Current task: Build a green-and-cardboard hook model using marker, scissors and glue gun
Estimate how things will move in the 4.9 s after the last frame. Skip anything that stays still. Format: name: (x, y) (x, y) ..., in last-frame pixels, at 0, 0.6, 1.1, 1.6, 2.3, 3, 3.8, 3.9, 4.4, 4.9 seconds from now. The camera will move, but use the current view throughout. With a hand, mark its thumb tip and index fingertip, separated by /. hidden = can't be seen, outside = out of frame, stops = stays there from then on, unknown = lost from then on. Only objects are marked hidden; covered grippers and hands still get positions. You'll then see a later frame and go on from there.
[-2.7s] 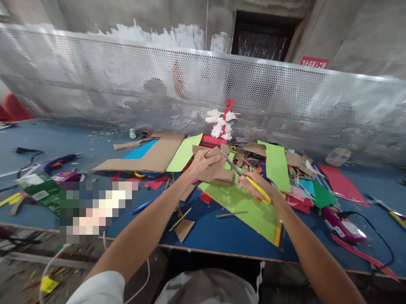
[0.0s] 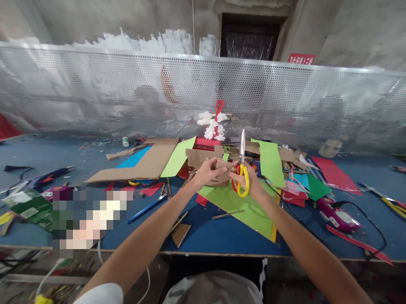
yellow-handled scissors: (242, 166) (240, 172) (239, 175) (239, 175) (240, 176) (241, 176) (245, 166) (244, 167) (241, 175) (241, 175)
small cardboard cutout: (223, 168) (213, 158) (211, 159) (212, 158) (211, 160) (217, 164) (218, 165) (215, 162) (212, 159) (212, 159)
left hand: (229, 170)/(227, 165) (216, 156)/(214, 157) (217, 157)/(216, 157) (217, 158)/(215, 160) (217, 159)/(216, 160) (223, 163)/(220, 165) (228, 166)/(223, 166) (223, 162)/(220, 162) (218, 158)/(215, 158) (221, 159)/(218, 158)
right hand: (228, 173)/(233, 167) (234, 181)/(239, 178) (231, 181)/(238, 181) unknown

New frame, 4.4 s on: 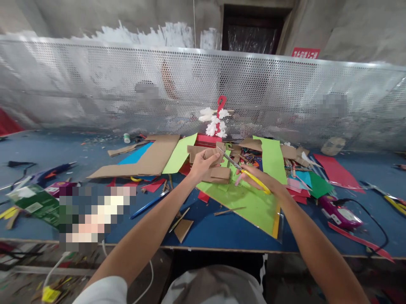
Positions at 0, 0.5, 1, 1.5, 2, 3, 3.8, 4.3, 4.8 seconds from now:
yellow-handled scissors: (244, 171) (244, 172) (243, 172) (250, 167) (250, 179) (251, 184) stops
small cardboard cutout: (214, 155) (214, 156) (214, 156) (214, 157) (224, 162) (234, 167) (235, 166) stops
left hand: (221, 154)/(217, 154) (223, 155)/(220, 154) (222, 155)/(219, 155) (221, 157)/(218, 153) (225, 159)/(223, 155) (231, 167)/(230, 165) (235, 175)/(233, 166) (232, 169)/(229, 163) (230, 166)/(231, 156)
right hand: (236, 178)/(240, 177) (236, 174)/(240, 178) (232, 172)/(240, 180) (242, 166)/(248, 171) (248, 172)/(252, 169) (237, 168)/(236, 167) (237, 166)/(235, 165) (242, 160)/(238, 161) (239, 165)/(238, 162)

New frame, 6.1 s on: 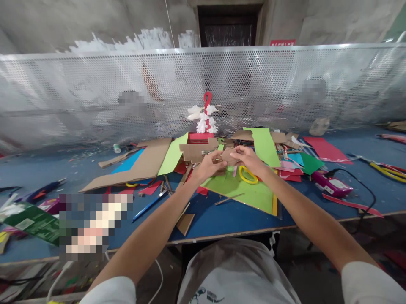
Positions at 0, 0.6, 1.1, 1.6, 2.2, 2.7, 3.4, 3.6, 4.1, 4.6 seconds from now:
yellow-handled scissors: (246, 171) (246, 171) (246, 168) (239, 152) (234, 159) stops
small cardboard cutout: (230, 156) (225, 157) (215, 154) (210, 152) (210, 151) stops
left hand: (228, 163)/(225, 155) (226, 158)/(224, 156) (219, 152)/(217, 152) (214, 148)/(211, 148) (213, 147)/(210, 147) (214, 146)/(210, 148) (212, 146)/(208, 150) stops
right hand: (230, 154)/(232, 153) (227, 156)/(228, 156) (245, 174)/(249, 167) (236, 158)/(239, 152) (230, 167)/(230, 164) (230, 165)/(231, 165) (228, 165)/(237, 167) (227, 165)/(233, 169) (225, 163)/(234, 168) (229, 162)/(227, 165)

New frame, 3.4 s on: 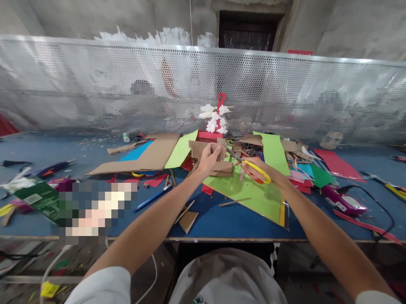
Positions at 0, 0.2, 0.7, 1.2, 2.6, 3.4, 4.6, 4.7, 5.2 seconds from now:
yellow-handled scissors: (246, 163) (245, 164) (243, 164) (244, 163) (243, 166) (256, 173) (258, 176) stops
small cardboard cutout: (219, 151) (219, 152) (218, 150) (218, 150) (217, 152) (227, 153) (236, 154) stops
left hand: (223, 146)/(218, 149) (223, 146)/(218, 149) (221, 144)/(216, 148) (223, 145)/(217, 147) (222, 145)/(216, 149) (229, 151)/(228, 146) (231, 151)/(230, 151) (231, 151)/(229, 150) (234, 157)/(232, 158)
right hand: (238, 167)/(246, 170) (236, 167)/(241, 172) (235, 164)/(243, 172) (239, 164)/(235, 167) (233, 166)/(240, 175) (253, 169)/(256, 168) (241, 157)/(238, 146) (240, 158)/(238, 149) (240, 158)/(237, 153)

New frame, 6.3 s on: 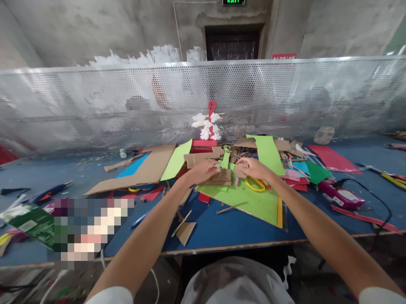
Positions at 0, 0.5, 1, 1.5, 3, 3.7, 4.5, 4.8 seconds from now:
small cardboard cutout: (241, 170) (241, 169) (239, 166) (237, 157) (230, 163) (229, 162) (226, 163) (220, 159)
long notched cardboard piece: (203, 158) (206, 158) (206, 156) (218, 144) (221, 147) (223, 147) (218, 148) (209, 147)
left hand: (218, 169)/(219, 162) (200, 166)/(193, 155) (195, 155)/(194, 155) (215, 157)/(211, 153) (229, 164)/(227, 158) (229, 163)/(226, 157) (228, 163)/(227, 160) (220, 158)/(219, 156)
right hand: (243, 169)/(237, 166) (241, 169)/(237, 165) (240, 166)/(239, 161) (238, 159)/(238, 156) (237, 160)/(231, 155) (236, 161)/(232, 155) (238, 155)/(234, 149) (238, 172)/(233, 173)

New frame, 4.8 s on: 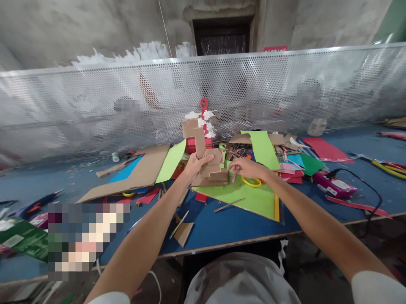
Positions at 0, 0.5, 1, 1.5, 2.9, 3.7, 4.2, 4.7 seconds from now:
small cardboard cutout: (214, 157) (213, 157) (215, 158) (217, 158) (212, 154) (213, 154) (220, 164) (221, 170)
long notched cardboard piece: (200, 145) (198, 145) (200, 145) (203, 145) (196, 142) (196, 143) (213, 144) (217, 146)
pink marker: (234, 175) (234, 175) (250, 148) (236, 156) (236, 158) (234, 163) (230, 155) (225, 158)
left hand: (215, 156)/(213, 153) (212, 156)/(211, 153) (213, 158)/(213, 154) (218, 158)/(216, 156) (212, 153)/(211, 150) (213, 153)/(212, 151) (225, 160)/(224, 158) (225, 164)/(223, 165)
right hand: (234, 169)/(229, 170) (238, 172)/(232, 177) (237, 150)/(239, 151) (230, 156)/(225, 152) (230, 159)/(226, 158) (229, 163)/(227, 163) (227, 157)/(222, 156) (222, 160)/(220, 161)

